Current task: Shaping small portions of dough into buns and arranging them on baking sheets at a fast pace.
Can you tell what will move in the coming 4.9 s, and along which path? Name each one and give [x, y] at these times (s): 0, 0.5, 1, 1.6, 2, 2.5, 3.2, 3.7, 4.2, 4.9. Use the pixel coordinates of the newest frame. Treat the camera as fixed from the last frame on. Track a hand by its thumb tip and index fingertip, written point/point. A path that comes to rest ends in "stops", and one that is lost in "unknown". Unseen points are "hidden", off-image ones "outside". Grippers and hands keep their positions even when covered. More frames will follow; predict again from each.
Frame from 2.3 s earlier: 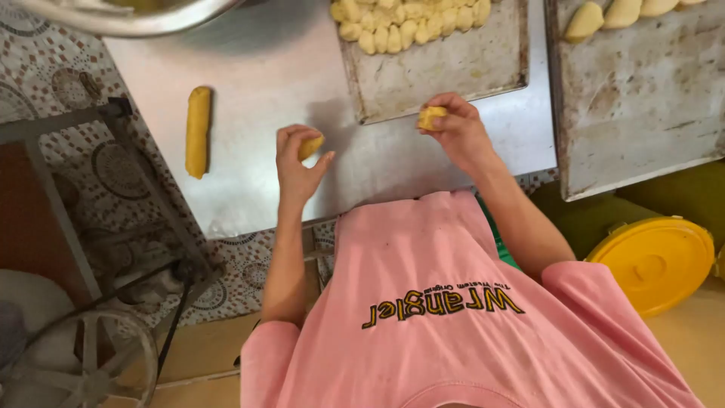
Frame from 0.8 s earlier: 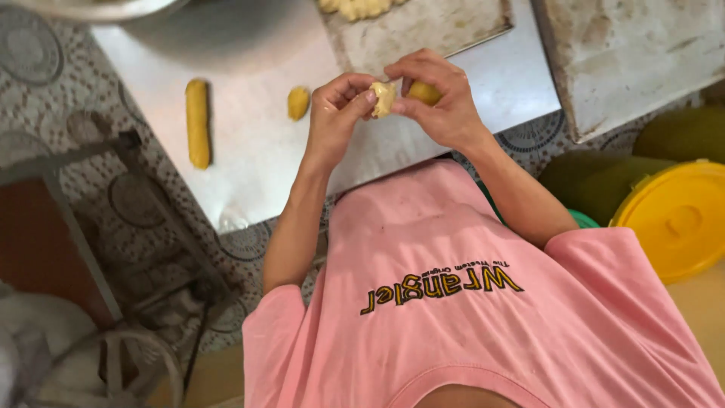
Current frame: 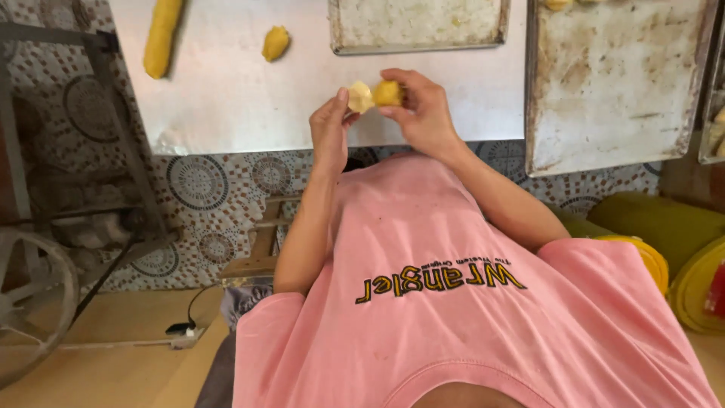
yellow filling portion: [387, 94] [355, 108] [344, 103] hidden hidden hidden hidden hidden hidden hidden
yellow filling portion: [275, 43] [275, 43] [275, 43] [275, 43] [275, 43] [275, 43] [275, 43] [275, 43] [275, 43] [353, 107]
pale dough bun: [359, 97] [347, 91] [339, 93] [367, 128] [341, 137] [330, 100] [333, 105] [334, 108] [347, 111] [557, 26]
left hand: [345, 92]/[357, 92] [346, 98]/[344, 84] [332, 98]/[330, 82] [355, 122]/[366, 112] [327, 130]/[323, 103] [361, 106]/[306, 82] [275, 138]/[241, 126] [349, 162]/[352, 137] [284, 102]/[283, 87] [353, 121]/[338, 110]
right hand: [381, 107]/[383, 76] [353, 94]/[354, 85] [338, 108]/[330, 83] [371, 140]/[367, 124] [353, 149]/[343, 112] [363, 114]/[350, 71] [279, 125]/[292, 88] [359, 114]/[340, 114] [342, 126]/[342, 81] [550, 35]/[569, 19]

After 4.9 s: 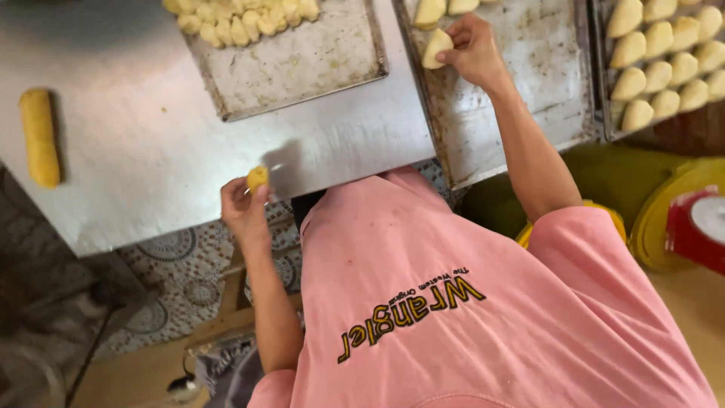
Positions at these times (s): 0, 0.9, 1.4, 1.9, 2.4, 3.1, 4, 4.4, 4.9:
yellow filling portion: [257, 178] [316, 130] [387, 131] [360, 130] [263, 180] hidden hidden hidden hidden
pale dough bun: hidden hidden outside [328, 126] [263, 158] [280, 197] [264, 161] [259, 150] [267, 151]
left hand: [264, 187]/[246, 181] [256, 88]/[251, 76] outside/[318, 2] [335, 137]/[333, 131] [265, 179]/[267, 166] [264, 206]/[272, 185] [266, 174]/[248, 159] [300, 177]/[257, 161] [200, 220]/[159, 218]
right hand: [436, 55]/[448, 38] [319, 124]/[322, 119] [376, 126]/[389, 127] [332, 131]/[340, 129] [274, 175]/[257, 135] [281, 194]/[278, 185] [260, 212]/[257, 194] [275, 183]/[252, 155] [207, 195]/[211, 150]

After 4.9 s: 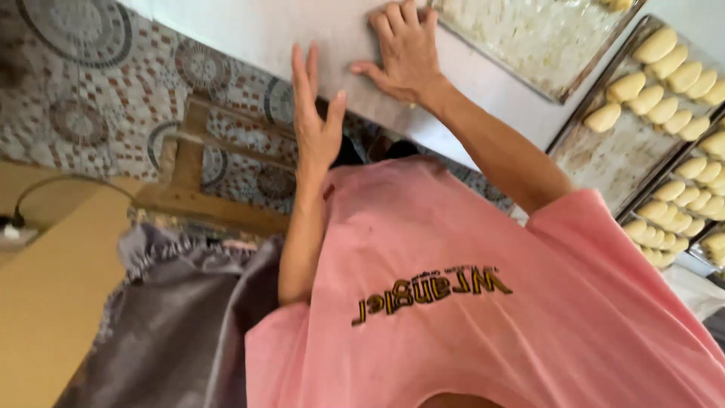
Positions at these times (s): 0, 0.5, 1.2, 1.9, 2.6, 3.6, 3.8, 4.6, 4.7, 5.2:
small yellow filling scrap: outside outside outside [441, 57] outside hidden hidden hidden hidden hidden
pale dough bun: [406, 74] [406, 80] [408, 123] [641, 130] stops
yellow filling portion: hidden hidden hidden hidden hidden hidden hidden [545, 165] [552, 170] [611, 163]
left hand: [339, 95]/[297, 54] [389, 134]/[408, 103] outside [442, 69]/[451, 49] outside [548, 51]/[574, 23] [529, 72]/[547, 64] [566, 3]/[559, 3] outside [581, 148]/[586, 140]
right hand: [348, 70]/[375, 24] [427, 113]/[416, 96] [414, 130]/[422, 117] [604, 104]/[647, 92] outside [571, 155]/[622, 70] [618, 84]/[659, 26] [573, 142]/[553, 155] [573, 142]/[556, 163] [589, 146]/[609, 144]

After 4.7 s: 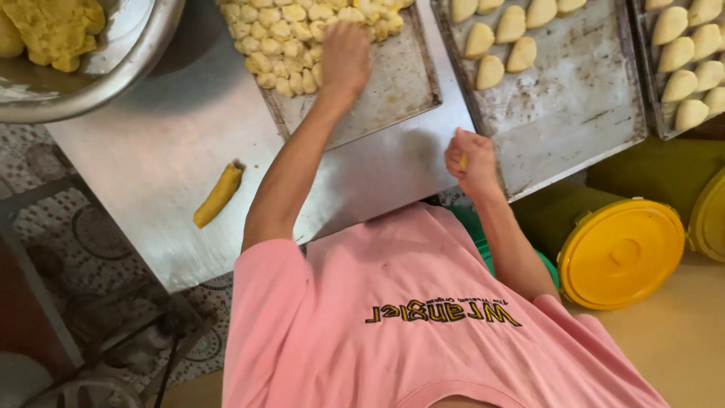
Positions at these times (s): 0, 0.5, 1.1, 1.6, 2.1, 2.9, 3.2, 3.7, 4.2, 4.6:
yellow filling portion: [462, 161] [434, 169] [353, 182] [362, 235] [330, 218] hidden hidden hidden hidden hidden
pale dough bun: hidden [400, 176] [329, 191] [350, 221] [318, 210] [371, 261] [325, 192] [308, 195] [325, 204] [320, 211]
left hand: [362, 46]/[363, 48] [403, 179]/[400, 173] [319, 191]/[333, 187] [351, 226]/[350, 219] [317, 215]/[303, 204] [402, 232]/[364, 224] [341, 183]/[297, 176] [299, 238]/[264, 232] [322, 217]/[307, 204] [346, 241]/[350, 228]
right hand: [456, 130]/[461, 153] [405, 175]/[407, 170] [357, 189]/[344, 170] [353, 229]/[348, 218] [325, 217]/[312, 201] [363, 253]/[373, 247] [347, 218]/[328, 186] [292, 211]/[282, 180] [290, 190]/[281, 178] [292, 214]/[287, 193]

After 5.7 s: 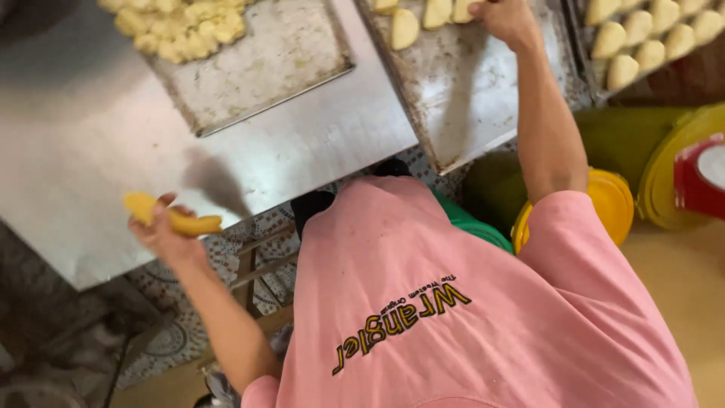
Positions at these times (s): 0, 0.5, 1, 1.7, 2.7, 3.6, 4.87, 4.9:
long yellow filling log: [170, 216] [184, 174] [128, 149] [147, 145] stops
pale dough bun: [466, 9] outside stops
yellow filling portion: hidden hidden [283, 104] [334, 106] [276, 158] [204, 200] hidden hidden
pale dough bun: hidden hidden hidden [293, 113] [239, 185] [157, 217] [208, 182] [209, 182]
left hand: [156, 205]/[136, 207] [189, 179]/[165, 168] [198, 114]/[174, 88] [300, 126]/[281, 98] [242, 169]/[258, 164] [197, 203]/[177, 186] [222, 160]/[210, 150] [233, 151]/[207, 143]
right hand: [473, 0]/[483, 4] [202, 174]/[181, 148] [281, 105]/[282, 96] [304, 118]/[304, 104] [280, 171]/[264, 146] [195, 195]/[186, 182] [227, 193]/[193, 188] [230, 179]/[191, 173]

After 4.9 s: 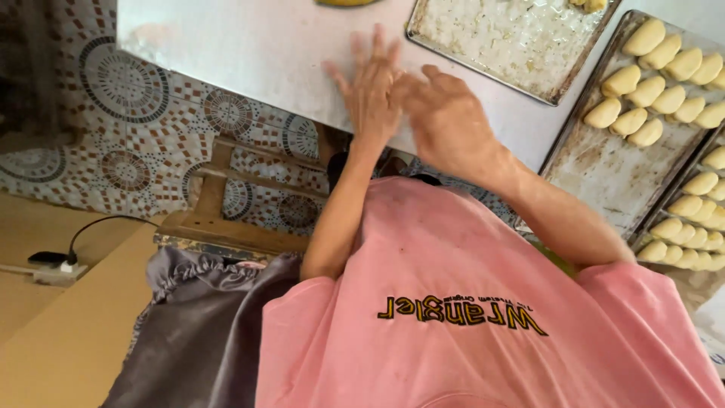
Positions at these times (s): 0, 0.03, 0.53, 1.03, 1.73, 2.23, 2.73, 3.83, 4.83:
long yellow filling log: [346, 2] [346, 2] [346, 2] [346, 2] [346, 2] outside [338, 77] outside [417, 3]
pale dough bun: [387, 83] [386, 83] [372, 83] [362, 89] [454, 112] [511, 127] [651, 135] [714, 130] hidden
yellow filling portion: hidden hidden hidden hidden hidden hidden hidden [508, 110] [503, 130]
left hand: [412, 76]/[406, 58] [409, 75]/[394, 45] [365, 112]/[325, 67] [336, 116]/[315, 76] [341, 126]/[361, 104] outside [347, 67]/[336, 47] [439, 12]/outside [469, 105]/[466, 95]
right hand: [422, 114]/[402, 82] [431, 104]/[412, 69] [379, 95]/[375, 64] [318, 49]/[336, 22] [339, 68]/[350, 23] [478, 139]/[492, 126] [642, 131]/[678, 129] [516, 98]/[512, 97] [478, 116]/[494, 92]

